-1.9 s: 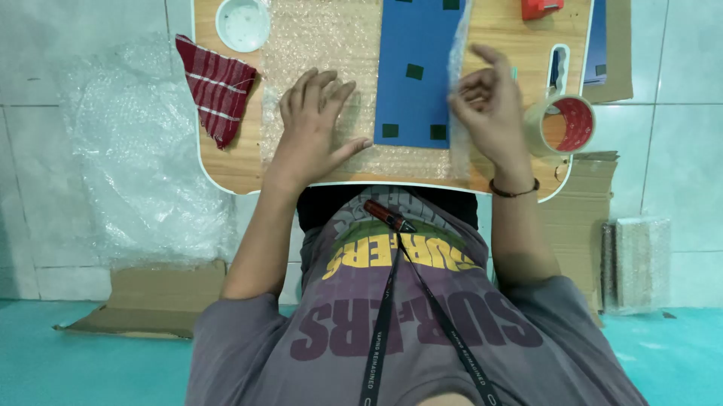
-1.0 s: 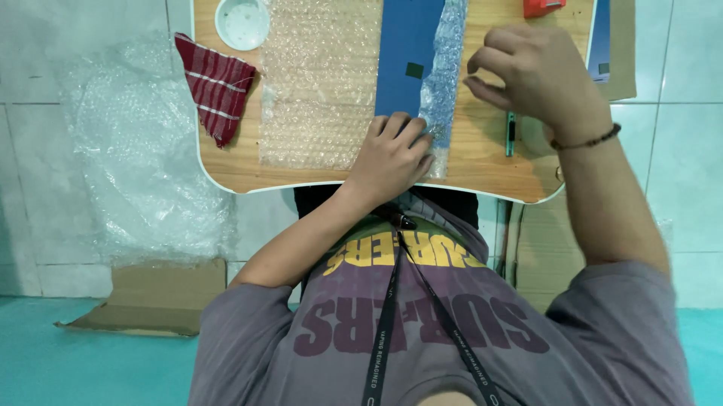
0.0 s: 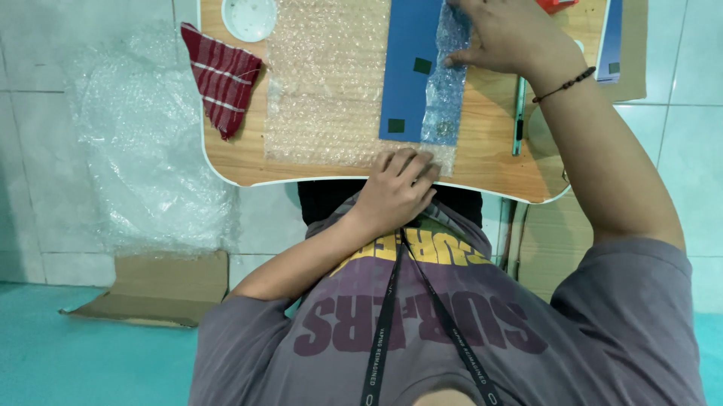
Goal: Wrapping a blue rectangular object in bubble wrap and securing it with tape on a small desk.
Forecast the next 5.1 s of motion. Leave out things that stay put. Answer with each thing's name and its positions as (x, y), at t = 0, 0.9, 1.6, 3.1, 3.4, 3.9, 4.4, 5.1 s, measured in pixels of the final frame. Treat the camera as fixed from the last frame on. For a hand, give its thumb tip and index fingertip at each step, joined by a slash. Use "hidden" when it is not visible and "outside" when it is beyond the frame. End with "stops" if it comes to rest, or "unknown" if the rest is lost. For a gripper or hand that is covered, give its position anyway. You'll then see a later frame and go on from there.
bubble wrap sheet: (366, 68) (362, 67) (370, 69) (384, 69) stops
left hand: (434, 185)/(435, 169) (284, 118)/(267, 107) (371, 115)/(383, 69) (376, 136)/(393, 76) (378, 136)/(393, 75) (379, 135)/(393, 75) (377, 135)/(394, 76) (385, 151)/(385, 81)
right hand: (450, 63)/(452, 1) (439, 67)/(447, 28) (442, 92)/(476, 37) (466, 118)/(461, 110) (465, 115)/(461, 108) (466, 113)/(463, 110) (467, 114)/(467, 114) (466, 124)/(474, 104)

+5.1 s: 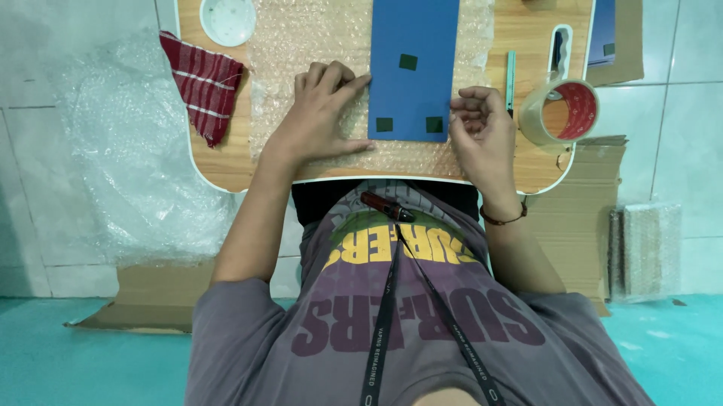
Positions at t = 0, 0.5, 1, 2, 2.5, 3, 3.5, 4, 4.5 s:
left hand: (374, 149)/(369, 77) (370, 149)/(372, 78) (380, 149)/(373, 79) (382, 152)/(377, 87) (382, 150)/(377, 87) (381, 149)/(377, 88) (382, 149)/(377, 89) (369, 139)/(353, 90) (362, 140)/(347, 97)
right hand: (453, 116)/(460, 95) (448, 117)/(465, 95) (429, 141)/(454, 103) (440, 142)/(457, 99) (439, 142)/(455, 101) (440, 144)/(458, 102) (440, 144)/(456, 103) (491, 98)/(501, 74) (457, 93)/(481, 41)

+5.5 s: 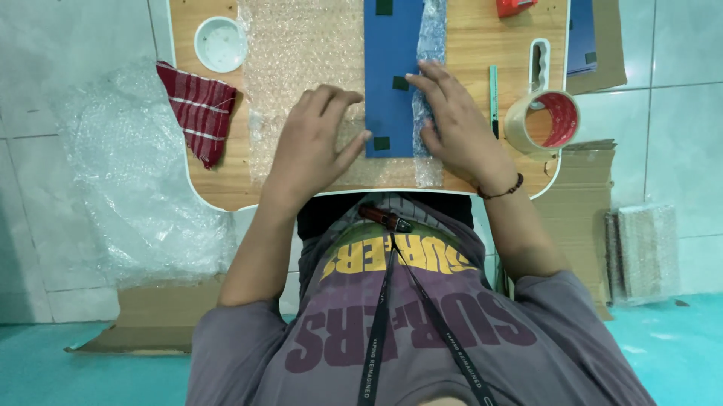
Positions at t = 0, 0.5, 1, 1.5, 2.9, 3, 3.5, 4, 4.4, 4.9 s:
red tape dispenser: hidden outside (400, 55) (320, 101) (309, 102) (309, 104) (309, 102) (310, 105) (342, 71) outside
piece of clear tape: hidden hidden hidden hidden hidden hidden hidden (350, 72) (369, 86) (395, 104)
left hand: (370, 133)/(360, 100) (378, 122)/(374, 94) (351, 116)/(327, 58) (312, 119)/(299, 91) (301, 126)/(285, 98) (302, 126)/(287, 98) (302, 125)/(287, 97) (300, 125)/(287, 98) (310, 109)/(282, 57) (310, 115)/(294, 82)
right hand: (424, 120)/(409, 77) (503, 2)/outside (424, 77)/(416, 33) (337, 95)/(338, 77) (343, 87)/(356, 92) (345, 89)/(356, 91) (348, 95)/(355, 93) (347, 79)/(352, 66) (373, 93)/(361, 34) (520, 18)/outside

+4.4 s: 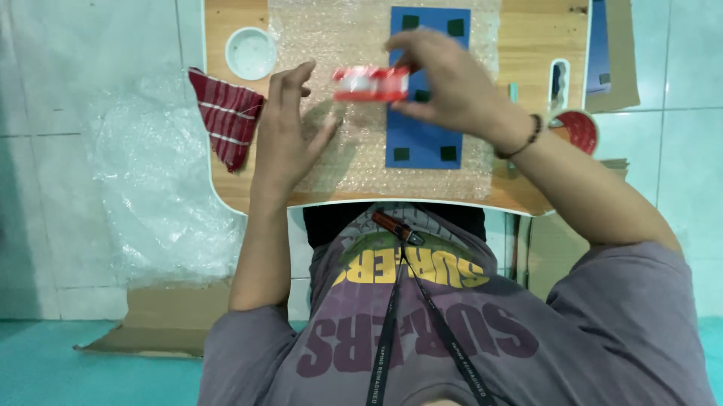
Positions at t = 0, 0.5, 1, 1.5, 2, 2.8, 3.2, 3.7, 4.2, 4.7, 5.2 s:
bubble wrap sheet: (378, 104) (378, 104) (378, 104) (378, 104) (378, 104) (377, 93) (377, 92) (375, 88) stops
red tape dispenser: (371, 83) (560, 14) stops
piece of clear tape: (395, 98) (420, 117) (447, 137) (433, 139) (395, 100) (395, 64) (447, 21) (449, 22) (452, 30) (450, 30) (443, 32)
left hand: (336, 118)/(314, 68) (335, 124)/(323, 92) (447, 165)/(443, 118) (432, 142)/(433, 131) (396, 105)/(393, 103) (397, 66)/(390, 74) (443, 19)/(432, 28) (450, 23)/(441, 34) (445, 30)/(441, 41) (448, 25)/(436, 37) (444, 32)/(419, 26)
right hand: (398, 105)/(391, 48) (542, 37)/(575, 14) (454, 147)/(453, 141) (437, 150)/(433, 143) (485, 69)/(490, 47) (471, 36)/(454, 21) (452, 52)/(452, 26) (469, 43)/(450, 28) (459, 31)/(452, 24) (460, 29)/(454, 26) (453, 34)/(451, 20)

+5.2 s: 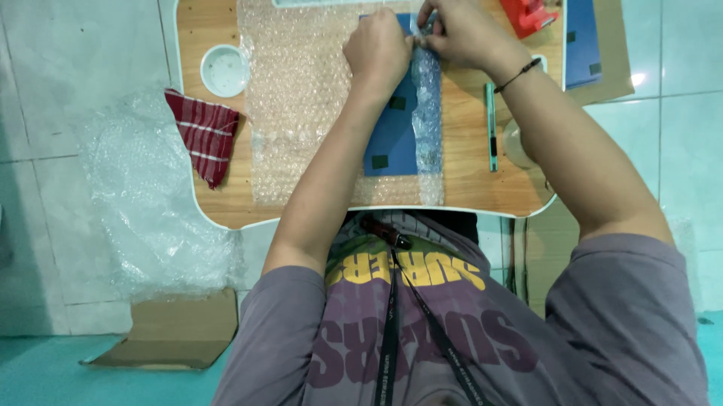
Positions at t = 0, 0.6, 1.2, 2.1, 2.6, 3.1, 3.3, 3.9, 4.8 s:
blue rectangular board with dark squares: (401, 99) (401, 99) (401, 99) (401, 99) (404, 99) (388, 103) (388, 103) (396, 98) (385, 102)
bubble wrap sheet: (348, 98) (347, 102) (347, 102) (347, 102) (349, 106) (327, 126) (327, 126) (337, 97) (342, 105)
red tape dispenser: (526, 11) (526, 11) (526, 11) (529, 13) (530, 13) (394, 89) (358, 108) (304, 123) (313, 140)
left hand: (416, 39)/(391, 34) (409, 42)/(386, 19) (418, 36)/outside (374, 35)/(350, 32) (413, 42)/outside (349, 21)/(345, 20) (354, 125)/(345, 81) (313, 141)/(294, 115) (317, 152)/(305, 126)

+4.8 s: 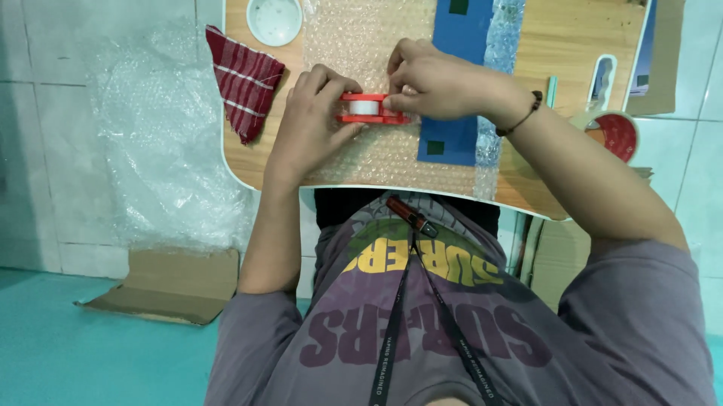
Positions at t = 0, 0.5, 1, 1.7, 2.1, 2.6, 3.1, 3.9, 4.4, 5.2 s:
red tape dispenser: (373, 108) (368, 107) (369, 106) (370, 109) (371, 109) (371, 109) (370, 109) (627, 24) (630, 39) (630, 39)
piece of clear tape: hidden hidden hidden hidden hidden hidden (414, 109) (508, 76) (578, 51) (479, 132)
left hand: (364, 122)/(358, 92) (360, 125)/(352, 95) (361, 126)/(351, 95) (363, 129)/(351, 95) (364, 127)/(352, 96) (362, 126)/(352, 95) (361, 127)/(351, 95) (359, 135)/(349, 97) (426, 168)/(426, 145) (482, 135)/(469, 143)
right hand: (387, 104)/(398, 112) (383, 102)/(397, 108) (401, 101)/(408, 102) (407, 105)/(424, 115) (406, 108)/(425, 115) (408, 114)/(423, 117) (408, 111)/(420, 99) (628, 26)/(646, 17) (577, 90)/(568, 61) (471, 171)/(474, 135)

